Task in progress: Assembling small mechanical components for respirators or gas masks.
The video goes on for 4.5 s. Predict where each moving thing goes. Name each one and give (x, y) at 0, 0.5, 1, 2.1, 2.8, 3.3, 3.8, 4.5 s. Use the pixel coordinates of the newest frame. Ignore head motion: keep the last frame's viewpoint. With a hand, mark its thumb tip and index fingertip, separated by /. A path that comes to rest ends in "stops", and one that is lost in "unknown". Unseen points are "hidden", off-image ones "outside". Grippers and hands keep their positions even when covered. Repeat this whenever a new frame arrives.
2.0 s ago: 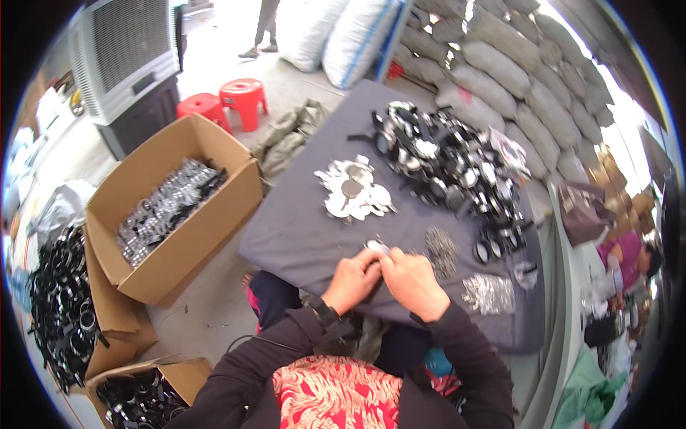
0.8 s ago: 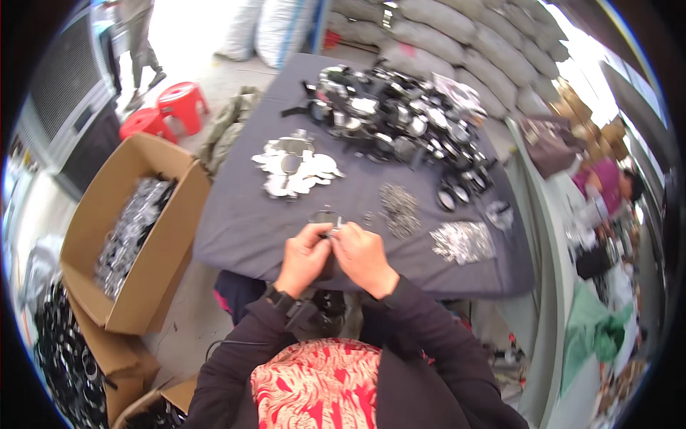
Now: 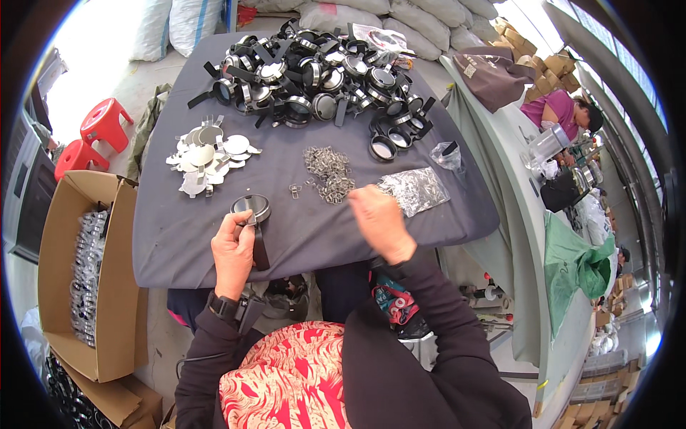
black and steel ring with lid and handle: (251, 210) (253, 212) (258, 213) (256, 213) (259, 216) (251, 220) (251, 220) (253, 235)
black plastic handle strip: (260, 252) (259, 252) (262, 252) (267, 254) (261, 257) (253, 253) (253, 249) (238, 254)
small metal pin: hidden (373, 195) (360, 201) (271, 217) hidden hidden hidden hidden
right hand: (354, 202)/(353, 200) (380, 210)/(382, 209) (360, 209)/(357, 201) (274, 218)/(277, 220) (269, 223)/(277, 202) (265, 224)/(266, 212) (270, 220)/(262, 213) (278, 245)/(271, 228)

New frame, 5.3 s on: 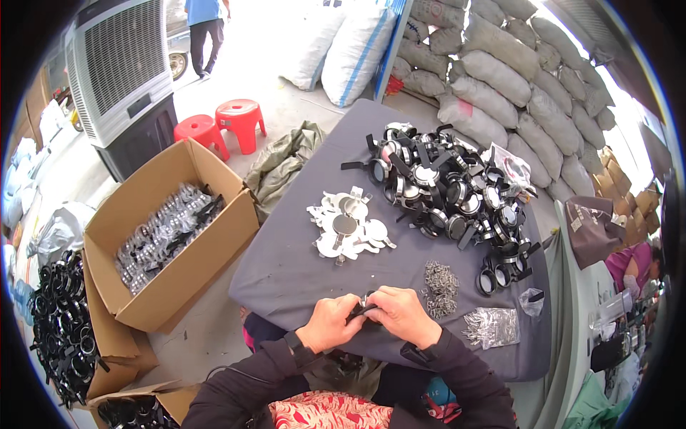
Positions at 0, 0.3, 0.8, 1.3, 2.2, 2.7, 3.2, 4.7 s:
black and steel ring with lid and handle: (366, 305) (379, 296) (332, 263) (205, 270) (456, 150) (471, 129) (471, 129) hidden
black plastic handle strip: (355, 312) (359, 291) (396, 276) (370, 295) (401, 330) (401, 321) (340, 267) (316, 283)
left hand: (362, 313)/(357, 302) (365, 298)/(357, 291) (311, 268)/(311, 267) (201, 288)/(201, 291) (465, 149)/(450, 147) (397, 326)/(405, 312) (349, 271)/(346, 279) (324, 287)/(328, 290)
right hand: (370, 310)/(375, 302) (373, 292)/(370, 284) (399, 276)/(403, 275) (372, 300)/(373, 296) (399, 332)/(405, 329) (400, 321)/(403, 318) (461, 169)/(465, 157) (499, 188)/(500, 186)

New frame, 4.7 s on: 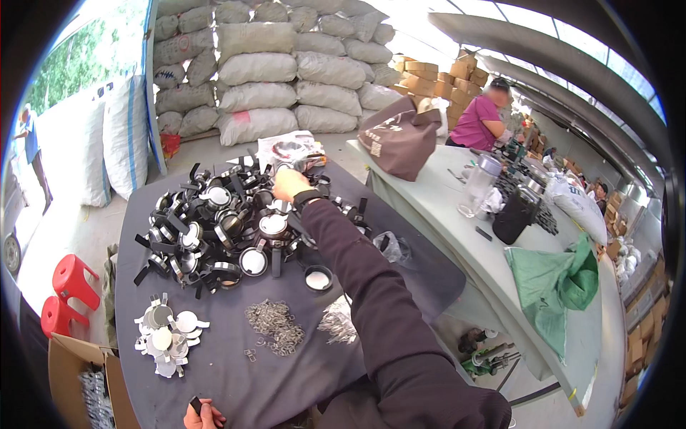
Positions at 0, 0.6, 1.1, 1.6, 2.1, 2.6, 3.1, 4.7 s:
black plastic handle strip: (196, 405) (191, 405) (228, 422) (245, 421) (240, 428) (239, 425) outside (225, 425)
left hand: (203, 404)/(209, 403) (196, 403)/(204, 404) (239, 422)/(242, 415) (252, 425)/(262, 426) outside outside/(247, 423) unknown
right hand: (278, 190)/(281, 185) (220, 404)/(219, 392) (238, 420)/(237, 416) (249, 426)/(245, 424) outside (241, 428)/outside outside (229, 428)/(228, 422)

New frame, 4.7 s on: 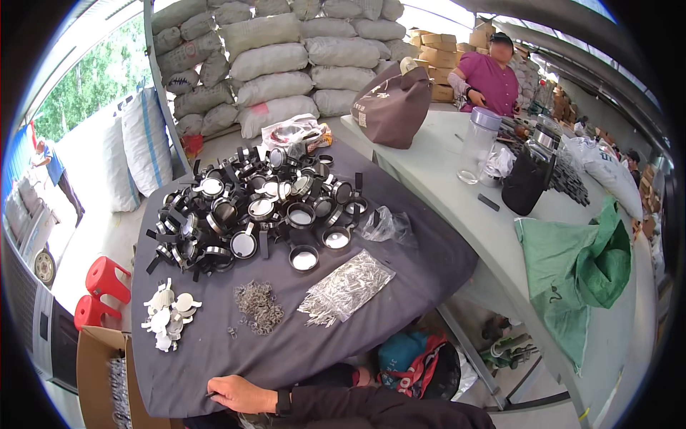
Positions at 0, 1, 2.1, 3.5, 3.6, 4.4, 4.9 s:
black plastic handle strip: (211, 394) (214, 381) (216, 402) (240, 377) (251, 377) (230, 384) (232, 383)
black and steel ring with handle: hidden hidden (222, 416) (214, 375) (226, 370) (204, 361) (212, 355)
left hand: (89, 391)/(89, 392) (113, 411)/(115, 408) (204, 381)/(208, 378) (202, 378)/(193, 364) (214, 379)/(200, 364) (223, 379)/(208, 357) (223, 373)/(210, 352)
right hand: (214, 398)/(214, 391) (211, 385)/(214, 378) (224, 409)/(225, 398) (235, 366)/(228, 357) (244, 364)/(236, 357) (236, 367)/(234, 355) (242, 362)/(246, 357)

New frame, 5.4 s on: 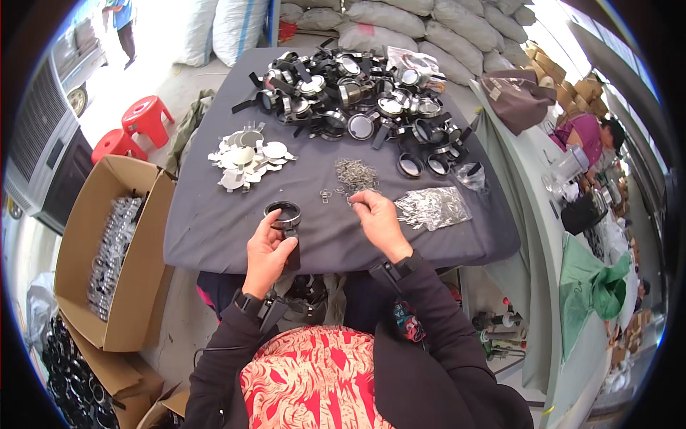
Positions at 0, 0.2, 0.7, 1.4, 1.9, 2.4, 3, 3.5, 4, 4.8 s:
black plastic handle strip: (293, 255) (295, 254) (286, 257) (310, 250) (305, 250) (295, 249) (299, 251) (311, 261) (310, 251) (302, 249)
black and steel ring with handle: (283, 216) (284, 214) (279, 216) (302, 213) (295, 212) (288, 213) (292, 211) (301, 221) (302, 213) (295, 210)
round metal lid plate: hidden hidden hidden hidden hidden hidden hidden (285, 160) (300, 169) (289, 190)
left hand: (295, 240)/(282, 211) (295, 239)/(282, 210) (284, 240)/(273, 210) (315, 233)/(304, 206) (309, 232)/(299, 206) (300, 235)/(293, 208) (301, 235)/(288, 205) (314, 242)/(301, 215) (315, 232)/(301, 206) (305, 234)/(277, 196)
right hand: (354, 207)/(350, 202) (335, 195)/(335, 188) (334, 187)/(336, 184) (357, 199)/(358, 199) (350, 186)/(351, 183) (344, 184)/(345, 185) (326, 198)/(328, 194) (301, 166)/(302, 164) (314, 174)/(315, 172) (307, 196)/(308, 191)

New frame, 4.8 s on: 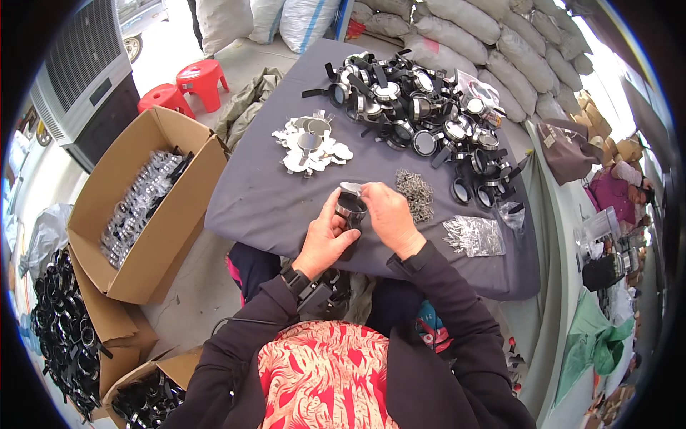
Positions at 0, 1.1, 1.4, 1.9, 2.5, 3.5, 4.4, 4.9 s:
black plastic handle strip: (348, 248) (351, 258) (349, 253) (345, 244) (344, 245) (337, 248) (338, 243) (331, 251)
black and steel ring with handle: (352, 208) (347, 217) (347, 213) (347, 207) (345, 207) (340, 213) (342, 207) (336, 215)
round metal lid plate: (352, 188) (346, 207) (348, 205) (347, 202) (345, 203) (342, 208) (344, 203) (338, 211)
small wire spring: (386, 230) (386, 230) (386, 230) (386, 230) (387, 226) (380, 196) (371, 204) (374, 202)
left hand: (355, 233)/(336, 190) (355, 238)/(354, 216) (348, 222)/(350, 211) (346, 217)/(349, 210) (344, 217)/(347, 210) (336, 224)/(341, 216) (334, 217)/(340, 209) (330, 224)/(335, 215)
right hand: (367, 198)/(370, 193) (362, 227)/(362, 223) (361, 226)/(361, 221) (395, 220)/(393, 210) (393, 221)/(395, 220) (378, 205)/(378, 204) (369, 213)/(369, 213) (363, 220)/(370, 210)

